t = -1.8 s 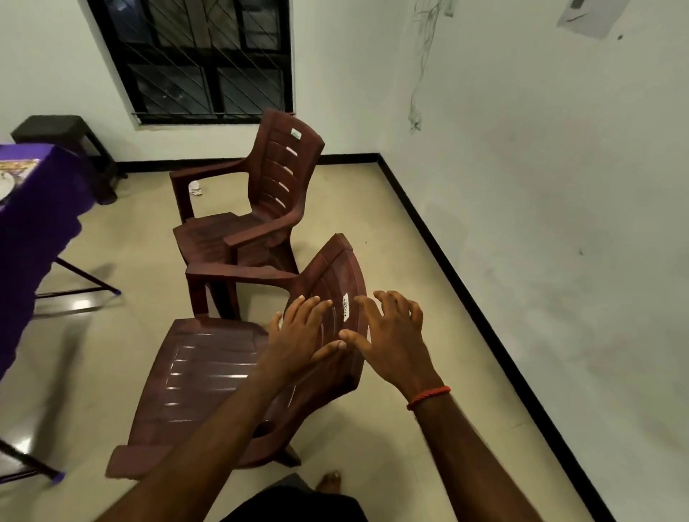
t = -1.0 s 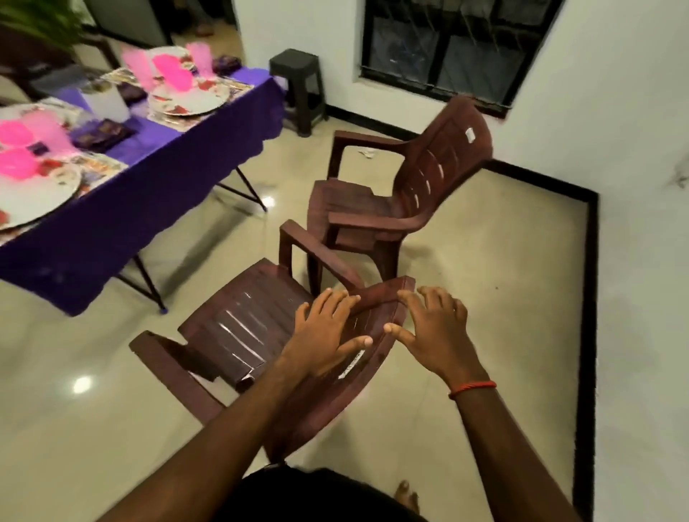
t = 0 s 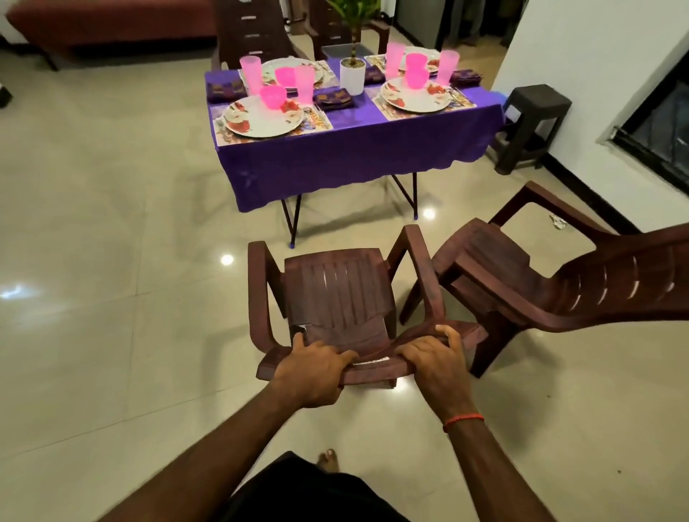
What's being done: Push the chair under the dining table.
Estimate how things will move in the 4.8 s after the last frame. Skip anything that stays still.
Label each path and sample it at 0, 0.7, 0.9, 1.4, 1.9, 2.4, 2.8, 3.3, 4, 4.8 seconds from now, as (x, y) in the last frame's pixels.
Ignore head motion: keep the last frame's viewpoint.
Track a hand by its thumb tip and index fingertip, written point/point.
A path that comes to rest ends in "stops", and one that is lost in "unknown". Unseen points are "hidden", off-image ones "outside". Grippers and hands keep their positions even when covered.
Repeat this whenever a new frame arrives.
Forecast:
maroon plastic armchair: (342, 317) (329, 276) (328, 268) (326, 264) (324, 271) (325, 273) (326, 273) (325, 273) (384, 246) (384, 246)
left hand: (344, 380)/(354, 357) (327, 303)/(332, 289) (334, 287)/(334, 276) (340, 277)/(330, 276) (331, 290)/(320, 288) (336, 295)/(322, 288) (337, 295)/(322, 289) (355, 277)/(335, 279) (430, 241)/(422, 224) outside/(660, 270)
right hand: (407, 355)/(401, 355) (387, 276)/(380, 280) (384, 267)/(378, 266) (384, 273)/(377, 266) (381, 270)/(373, 275) (377, 279)/(373, 274) (382, 268)/(375, 274) (376, 291)/(366, 267) (444, 231)/(451, 214) outside

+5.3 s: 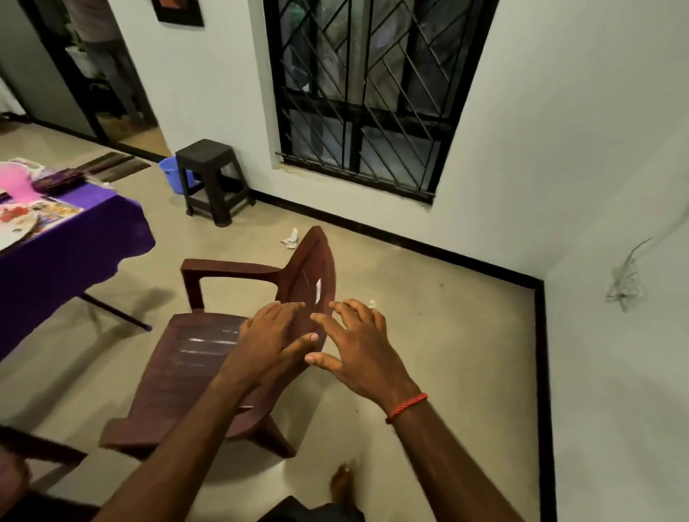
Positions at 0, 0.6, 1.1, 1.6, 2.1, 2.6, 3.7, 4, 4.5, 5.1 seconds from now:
left hand: (313, 332)/(303, 306) (356, 236)/(340, 229) (365, 192)/(346, 191) (334, 170)/(312, 173) (283, 154)/(263, 159) (234, 140)/(214, 153) (105, 145)/(84, 158) (64, 142)/(46, 166) (9, 161)/outside outside
right hand: (307, 351)/(315, 314) (361, 239)/(360, 225) (372, 197)/(363, 186) (339, 171)/(328, 161) (289, 152)/(275, 152) (240, 138)/(223, 145) (114, 144)/(93, 149) (77, 144)/(58, 160) (33, 164)/(18, 179) (10, 197)/outside

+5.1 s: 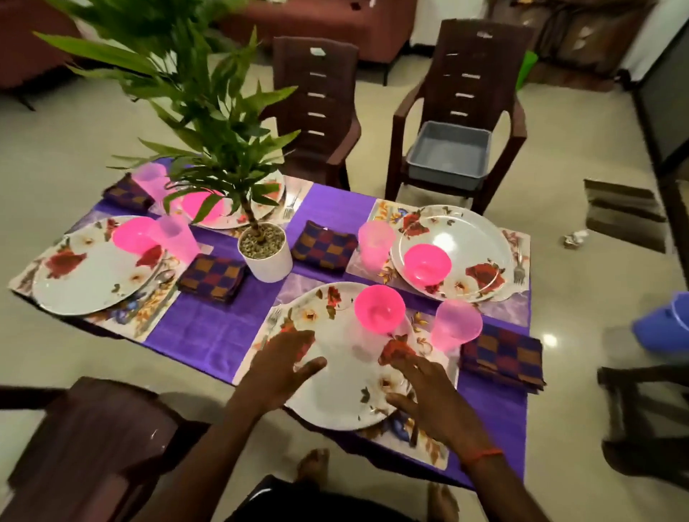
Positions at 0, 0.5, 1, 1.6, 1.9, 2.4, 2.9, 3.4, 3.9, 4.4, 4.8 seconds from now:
left hand: (325, 360)/(317, 338) (261, 349)/(266, 343) (269, 344)/(273, 337) (266, 344)/(272, 335) (267, 346)/(271, 334) (266, 347)/(271, 334) (267, 346)/(272, 332) (274, 345)/(274, 337) (274, 343)/(273, 340) (274, 344)/(274, 334) (272, 341)/(273, 327)
right hand: (388, 396)/(389, 360) (398, 415)/(393, 395) (402, 415)/(415, 404) (398, 413)/(409, 407) (408, 415)/(422, 407) (435, 420)/(449, 412) (432, 424)/(448, 414) (380, 407)/(399, 389) stops

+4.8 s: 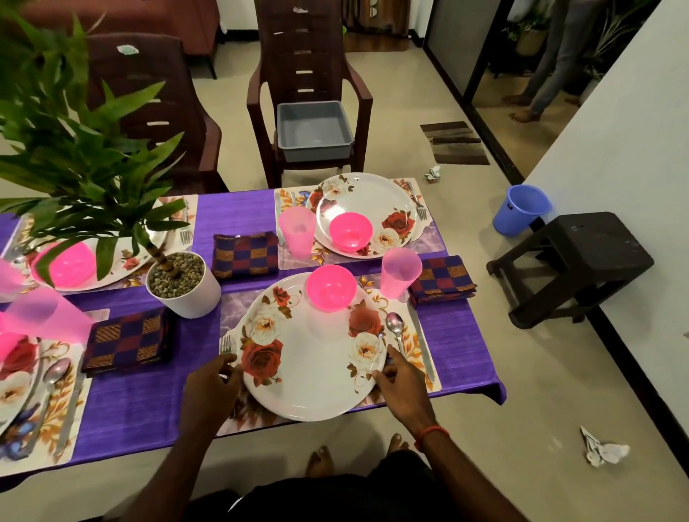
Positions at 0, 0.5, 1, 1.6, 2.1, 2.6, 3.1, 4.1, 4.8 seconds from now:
left hand: (240, 372)/(233, 357) (281, 367)/(265, 341) (323, 344)/(300, 325) (386, 380)/(341, 369) (410, 474)/(357, 468) outside outside unknown
right hand: (371, 370)/(382, 347) (378, 364)/(384, 333) (378, 350)/(371, 326) (402, 392)/(383, 377) (447, 477)/(402, 447) outside outside outside unknown

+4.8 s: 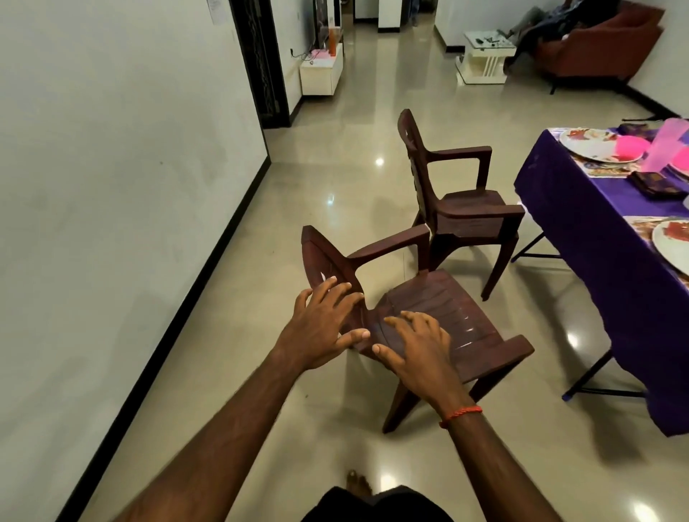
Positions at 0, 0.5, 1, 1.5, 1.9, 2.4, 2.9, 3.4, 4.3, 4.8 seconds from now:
maroon plastic armchair: (404, 317) (404, 317) (404, 317) (408, 329) (411, 327) (447, 325) (478, 332) (493, 334) (492, 338) (495, 323)
left hand: (366, 326)/(357, 294) (339, 275)/(338, 250) (290, 277)/(324, 254) (295, 281)/(327, 260) (317, 247)/(334, 258) (369, 233)/(385, 245) (410, 225)/(423, 235) (425, 221)/(441, 229) (424, 219)/(437, 230) (408, 225)/(441, 233)
right hand: (376, 342)/(387, 314) (346, 286)/(359, 272) (301, 288)/(333, 280) (327, 323)/(336, 307) (337, 311)/(336, 305) (388, 291)/(385, 290) (408, 290)/(413, 278) (433, 262)/(434, 265) (432, 263)/(430, 266) (414, 234)/(456, 241)

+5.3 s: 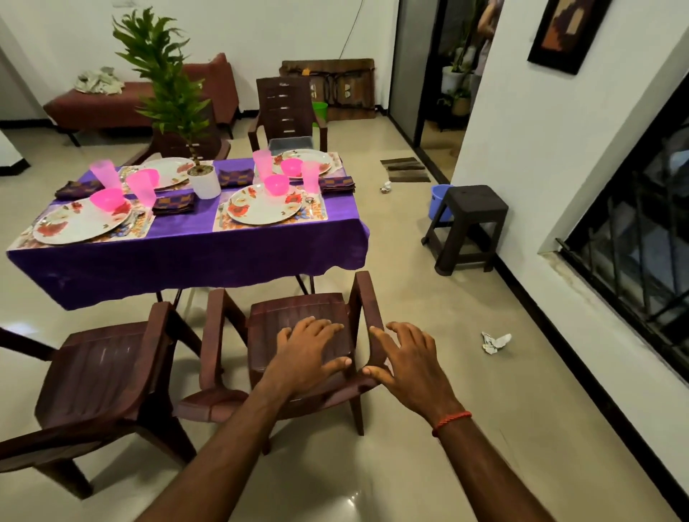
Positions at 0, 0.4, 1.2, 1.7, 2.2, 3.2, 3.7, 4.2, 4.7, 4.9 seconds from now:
left hand: (350, 356)/(341, 321) (450, 324)/(433, 292) (490, 268)/(471, 251) (478, 220)/(465, 205) (465, 182)/(453, 172) (412, 136)/(403, 130) (395, 118)/(384, 114) (367, 110)/(357, 107) (340, 104)/(329, 101) (328, 105)/(316, 103)
right hand: (365, 364)/(375, 330) (449, 344)/(447, 316) (490, 278)/(485, 260) (479, 225)/(475, 211) (466, 188)/(460, 179) (416, 136)/(411, 137) (402, 113)/(394, 115) (375, 100)/(365, 105) (344, 99)/(336, 97) (334, 96)/(324, 97)

